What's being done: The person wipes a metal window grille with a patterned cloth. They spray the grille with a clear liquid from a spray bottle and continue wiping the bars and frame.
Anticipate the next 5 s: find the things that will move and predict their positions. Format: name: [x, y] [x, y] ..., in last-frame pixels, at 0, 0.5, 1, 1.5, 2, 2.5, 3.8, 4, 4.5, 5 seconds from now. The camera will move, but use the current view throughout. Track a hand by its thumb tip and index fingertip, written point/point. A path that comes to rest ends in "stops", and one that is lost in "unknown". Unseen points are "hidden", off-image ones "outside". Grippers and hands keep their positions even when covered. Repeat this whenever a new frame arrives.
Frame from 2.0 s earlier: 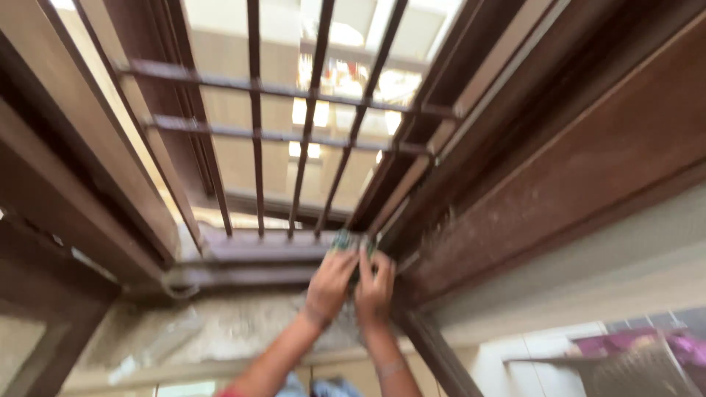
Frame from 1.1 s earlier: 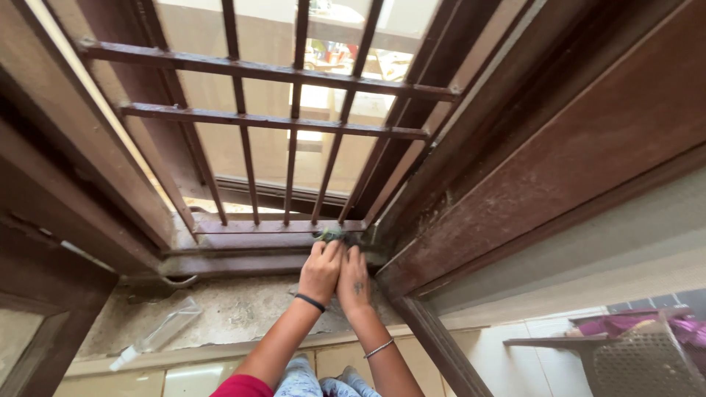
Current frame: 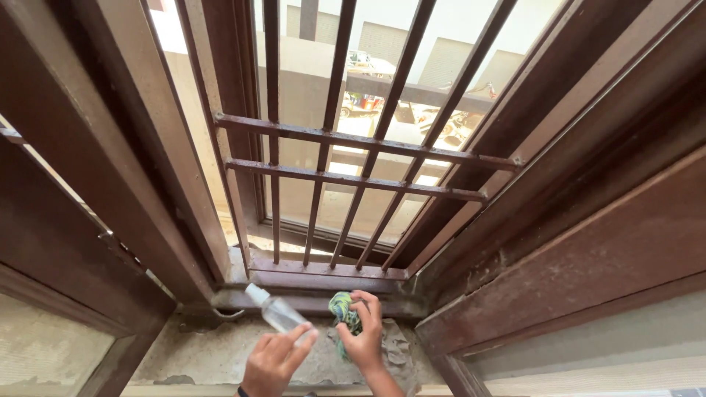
green and navy patterned cloth: [344, 314] [338, 291] [337, 316] [348, 290] [337, 252] [311, 213] [311, 237] [306, 234] [309, 228] [315, 254]
clear spray bottle with white nozzle: [281, 314] [307, 261] [322, 264] [320, 263] [309, 213] [283, 167] [291, 179] [288, 177] [288, 176] [252, 303]
left hand: [297, 346]/[312, 328] [314, 323]/[333, 305] [312, 276]/[284, 242] [327, 251]/[299, 216] [310, 197]/[277, 157] [286, 139]/[250, 93] [320, 172]/[265, 106] [306, 164]/[264, 105] [303, 165]/[263, 111] [272, 303]/[242, 286]
right hand: [345, 322]/[351, 307] [330, 293]/[334, 255] [338, 311]/[335, 264] [318, 317]/[344, 274] [304, 278]/[334, 235] [279, 230]/[307, 192] [283, 244]/[307, 208] [281, 238]/[302, 208] [283, 234]/[303, 206] [323, 255]/[309, 234]

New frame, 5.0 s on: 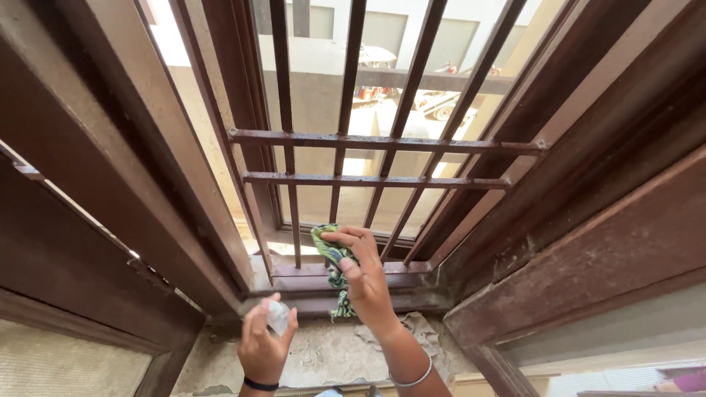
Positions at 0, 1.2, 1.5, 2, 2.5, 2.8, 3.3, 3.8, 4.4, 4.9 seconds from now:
green and navy patterned cloth: [335, 262] [295, 108] [285, 125] [251, 106] [278, 108] [292, 112] [318, 168] [349, 115] [372, 136] [410, 116]
clear spray bottle with white nozzle: [276, 316] [280, 335] stops
left hand: [295, 312]/[264, 299] [296, 140]/[293, 111] [287, 187]/[285, 159] [260, 165]/[256, 137] [266, 174]/[269, 140] [279, 176]/[288, 142] [313, 185]/[311, 168] [348, 148]/[354, 117] [351, 169]/[363, 134] [396, 154]/[401, 127]
right hand: [344, 263]/[327, 241] [312, 138]/[290, 102] [306, 170]/[287, 142] [271, 154]/[251, 113] [303, 147]/[292, 127] [326, 157]/[308, 132] [347, 191]/[329, 167] [372, 157]/[363, 138] [401, 184]/[379, 153] [418, 166]/[411, 146]

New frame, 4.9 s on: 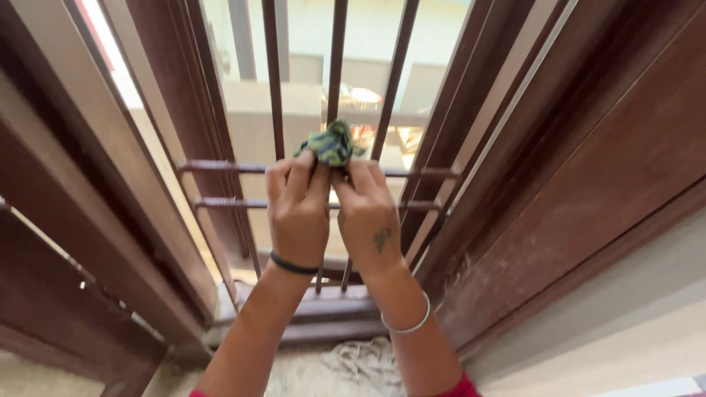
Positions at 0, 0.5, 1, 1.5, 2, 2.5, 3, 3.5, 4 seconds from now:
green and navy patterned cloth: [332, 146] [394, 149] [395, 149] [309, 163] [278, 164] [421, 167] [226, 165] [201, 210] [235, 210]
left hand: [324, 177]/[324, 155] [363, 194]/[375, 163] [377, 188]/[384, 158] [287, 186]/[283, 165] [282, 192]/[275, 177] [407, 202]/[420, 177] [204, 195]/[202, 176] [199, 226]/[161, 201] [228, 237]/[226, 207]
right hand: [344, 187]/[336, 170] [408, 189]/[400, 166] [394, 188]/[396, 165] [334, 191]/[325, 169] [313, 200]/[306, 177] [435, 200]/[437, 181] [254, 209]/[236, 183] [242, 238]/[226, 212] [272, 235]/[254, 213]

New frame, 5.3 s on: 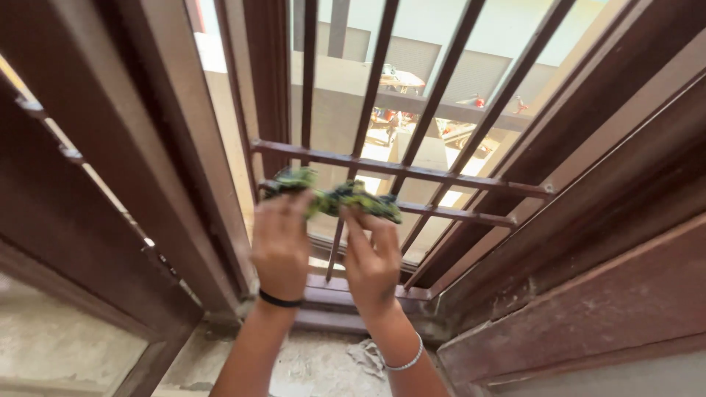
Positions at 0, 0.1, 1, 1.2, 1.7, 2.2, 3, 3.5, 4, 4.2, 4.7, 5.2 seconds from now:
green and navy patterned cloth: [328, 196] [311, 191] [337, 200] [370, 175] [370, 180] [418, 195] [418, 202] [446, 211] [480, 217] [449, 255] [461, 221] [441, 238]
left hand: [302, 212]/[308, 186] [280, 206]/[287, 178] [336, 211]/[344, 191] [352, 196]/[363, 175] [353, 196]/[361, 179] [410, 209]/[393, 184] [416, 227]/[418, 202] [443, 226]/[445, 200] [474, 232]/[489, 210] [436, 273]/[448, 250] [454, 237]/[444, 213] [427, 250]/[429, 227]
right hand: [355, 225]/[348, 203] [340, 224]/[330, 202] [364, 227]/[358, 214] [408, 213]/[406, 195] [400, 215]/[396, 190] [455, 222]/[458, 199] [421, 238]/[426, 222] [438, 245]/[446, 227] [462, 253]/[473, 236] [444, 293]/[449, 280] [450, 255]/[478, 232] [426, 261]/[436, 248]

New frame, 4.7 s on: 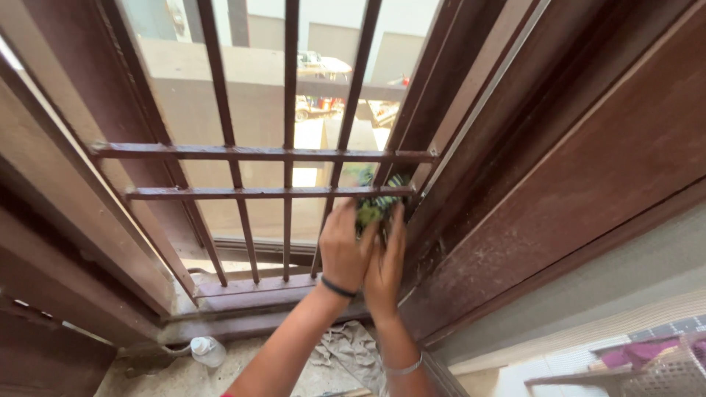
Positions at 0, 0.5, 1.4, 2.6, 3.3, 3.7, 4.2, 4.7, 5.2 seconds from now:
green and navy patterned cloth: [377, 202] [368, 223] [339, 278] [315, 273] [297, 204] [302, 227] [283, 283] [252, 225] [251, 219]
left hand: [372, 219]/[357, 197] [355, 237]/[350, 214] [330, 299]/[333, 273] [313, 291]/[309, 267] [293, 220]/[286, 204] [294, 235]/[288, 220] [282, 306]/[279, 284] [250, 238]/[231, 212] [249, 225]/[236, 208]
right hand: [376, 238]/[397, 209] [361, 248]/[368, 233] [335, 316]/[338, 297] [318, 297]/[322, 279] [294, 230]/[303, 195] [293, 239]/[297, 224] [289, 307]/[288, 291] [271, 277]/[277, 240] [253, 235]/[266, 202]

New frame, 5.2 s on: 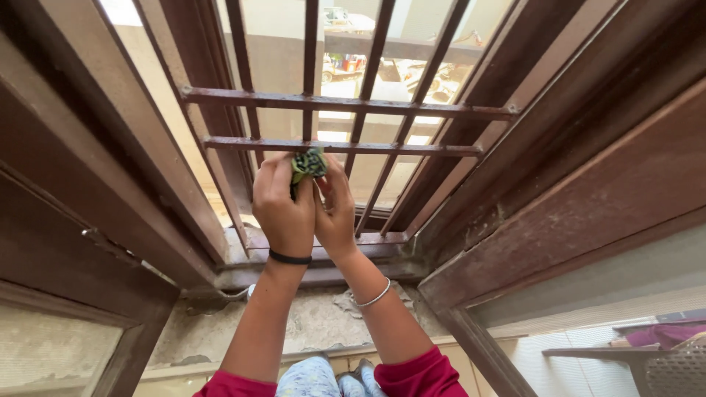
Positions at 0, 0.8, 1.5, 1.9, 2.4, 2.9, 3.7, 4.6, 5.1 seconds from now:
green and navy patterned cloth: [308, 167] [310, 237] [256, 169] [271, 184] [260, 226] [352, 233] [298, 246] [388, 246] [317, 264]
left hand: [307, 172]/[295, 154] [305, 245]/[297, 226] [260, 177]/[246, 162] [273, 207]/[267, 191] [280, 228]/[274, 230] [371, 253]/[367, 241] [300, 256]/[299, 253] [393, 269]/[392, 252] [331, 288]/[325, 267]
right hand: [308, 184]/[323, 150] [325, 276]/[325, 251] [278, 217]/[282, 177] [270, 225]/[278, 194] [278, 266]/[284, 237] [360, 262]/[370, 248] [307, 270]/[301, 251] [388, 283]/[390, 273] [337, 304]/[335, 293]

